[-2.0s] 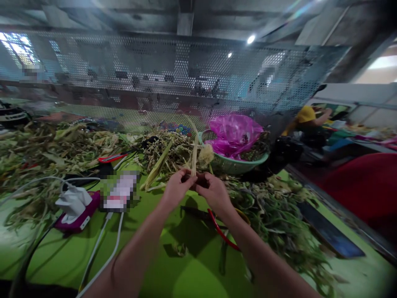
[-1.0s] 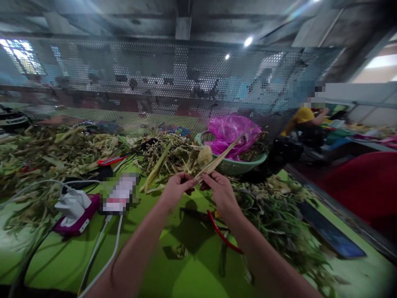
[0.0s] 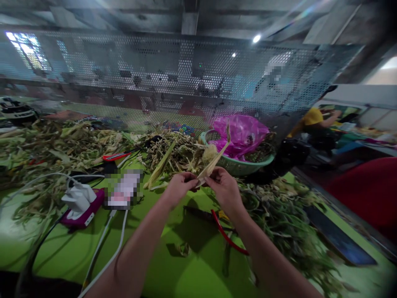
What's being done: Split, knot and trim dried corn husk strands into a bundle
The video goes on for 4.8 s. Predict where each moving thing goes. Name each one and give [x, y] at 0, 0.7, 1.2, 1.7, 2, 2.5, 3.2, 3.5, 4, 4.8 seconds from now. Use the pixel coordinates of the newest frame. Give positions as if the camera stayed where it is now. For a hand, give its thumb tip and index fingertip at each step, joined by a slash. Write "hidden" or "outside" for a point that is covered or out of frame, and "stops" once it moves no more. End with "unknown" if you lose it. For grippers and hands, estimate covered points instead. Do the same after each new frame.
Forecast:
pale dried corn husk strip: [213, 164] [189, 155] [193, 154] [195, 154] [189, 154] [193, 154] [212, 158] [213, 160] [211, 158] [197, 155]
left hand: [202, 181]/[201, 183] [197, 175]/[192, 176] [200, 176]/[196, 177] [202, 179]/[197, 177] [196, 180]/[194, 176] [198, 178]/[194, 177] stops
right hand: [203, 177]/[207, 172] [196, 183]/[194, 181] [200, 180]/[201, 181] [200, 180]/[203, 178] [200, 180]/[198, 179] [201, 179]/[199, 180] stops

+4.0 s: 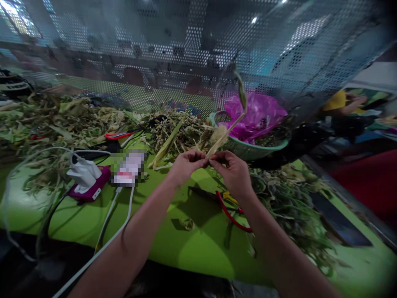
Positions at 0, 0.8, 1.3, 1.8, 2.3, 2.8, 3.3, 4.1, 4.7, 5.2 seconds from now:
pale dried corn husk strip: [223, 138] [207, 135] [202, 136] [198, 137] [207, 135] [206, 135] [217, 145] [207, 137] [201, 139] [206, 141]
right hand: [211, 160]/[211, 160] [209, 160]/[210, 162] [209, 161]/[211, 165] [209, 162]/[207, 160] [213, 159]/[213, 160] [212, 159]/[212, 159] [214, 158]/[219, 153] [208, 161]/[208, 161] [209, 162]/[208, 164] [212, 159]/[213, 161]

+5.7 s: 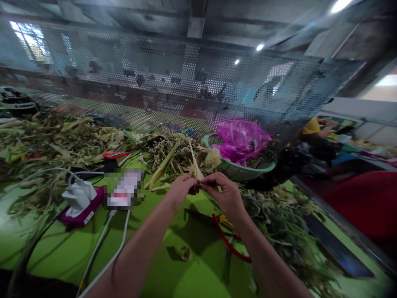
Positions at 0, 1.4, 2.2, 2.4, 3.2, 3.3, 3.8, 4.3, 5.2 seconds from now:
pale dried corn husk strip: [194, 161] [199, 165] [205, 163] [204, 165] [208, 165] [210, 164] [215, 170] [205, 166] [193, 160]
scissors with red and yellow handles: [217, 223] [217, 223] [217, 223] [217, 223] [217, 223] [217, 223] [217, 223] [217, 223] [243, 209]
left hand: [199, 181]/[198, 185] [203, 184]/[204, 186] [206, 185]/[204, 186] [203, 181]/[203, 185] [203, 177]/[199, 182] [205, 179]/[202, 181] [203, 181]/[202, 180] [198, 176]/[196, 177] [191, 168]/[188, 171]
right hand: [202, 184]/[202, 183] [205, 181]/[206, 181] [207, 180]/[209, 182] [207, 180]/[209, 177] [203, 182]/[206, 185] [204, 181]/[207, 185] [207, 180]/[205, 181] [218, 174]/[217, 177] [242, 217]/[235, 196]

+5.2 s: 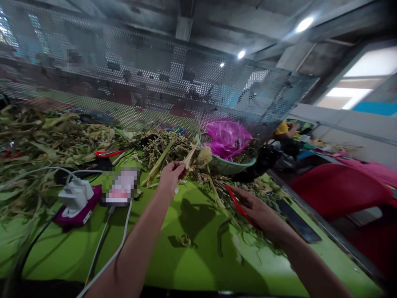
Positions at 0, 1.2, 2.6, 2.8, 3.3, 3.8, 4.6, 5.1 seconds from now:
pale dried corn husk strip: [190, 156] [204, 162] [195, 171] [198, 174] [202, 177] [263, 159] [259, 160] [248, 159]
scissors with red and yellow handles: [233, 197] [217, 195] [208, 208] [208, 208] [208, 208] [208, 208] [219, 222] [216, 219]
left hand: [188, 164]/[185, 167] [200, 171]/[195, 175] [199, 171]/[196, 173] [202, 175]/[200, 177] [204, 179]/[201, 179] [201, 178]/[199, 178] [221, 210]/[219, 203] [185, 176]/[185, 167]
right hand: [232, 204]/[226, 187] [209, 197]/[205, 193] [199, 174]/[198, 173] [204, 176]/[202, 177] [207, 180]/[204, 179] [271, 162]/[267, 162] [264, 161]/[262, 162] [252, 162]/[252, 163]

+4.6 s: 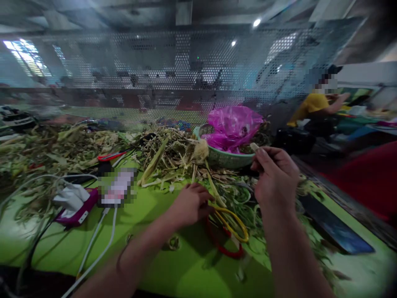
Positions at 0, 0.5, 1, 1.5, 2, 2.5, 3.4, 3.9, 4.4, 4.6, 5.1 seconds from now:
pale dried corn husk strip: [254, 147] [243, 149] [209, 162] [197, 169] [198, 177] [197, 173] [191, 170] [192, 172] [195, 171] [198, 172] [193, 170]
knotted bundle of corn husk strands: hidden [180, 164] [191, 159] [186, 170] [190, 173] [188, 176] stops
left hand: [215, 210]/[215, 202] [179, 173]/[179, 164] [188, 162]/[192, 161] [190, 174]/[195, 172] [194, 175]/[197, 171] [192, 176]/[191, 174] [189, 175]/[187, 174] [192, 175]/[192, 175] [194, 176]/[194, 176] [196, 178]/[198, 178] [189, 173]/[190, 176]
right hand: [261, 149]/[260, 150] [247, 152]/[248, 152] [214, 162]/[215, 163] [200, 168]/[201, 170] [199, 171]/[200, 174] [196, 175]/[198, 180] [194, 177]/[193, 179] [195, 177]/[196, 181] [195, 175]/[195, 174] [196, 173]/[198, 175] [195, 174]/[198, 176]

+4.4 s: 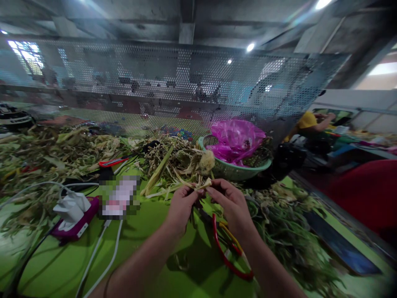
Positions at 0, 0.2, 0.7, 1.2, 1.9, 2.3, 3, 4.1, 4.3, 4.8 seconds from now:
pale dried corn husk strip: [207, 184] [209, 185] [203, 182] [202, 183] [205, 184] [209, 183] [202, 180] [199, 184] [190, 175] [185, 171]
knotted bundle of corn husk strands: [198, 190] [200, 191] [198, 189] [197, 190] [198, 189] [199, 190] [198, 188] [192, 192] [184, 184] [179, 181]
left hand: [206, 190]/[205, 189] [208, 192]/[208, 191] [200, 186]/[200, 188] [202, 187]/[200, 188] [204, 190]/[202, 193] [204, 189]/[205, 189] [201, 185]/[199, 187] [198, 187]/[195, 188] [189, 181]/[187, 181] [184, 176]/[182, 177]
right hand: [208, 188]/[206, 187] [208, 187]/[208, 188] [207, 187]/[209, 189] [204, 191]/[206, 194] [207, 186]/[210, 184] [208, 186]/[209, 190] [205, 189]/[206, 189] [219, 181]/[218, 176] [234, 179]/[231, 176] [234, 187]/[229, 185]

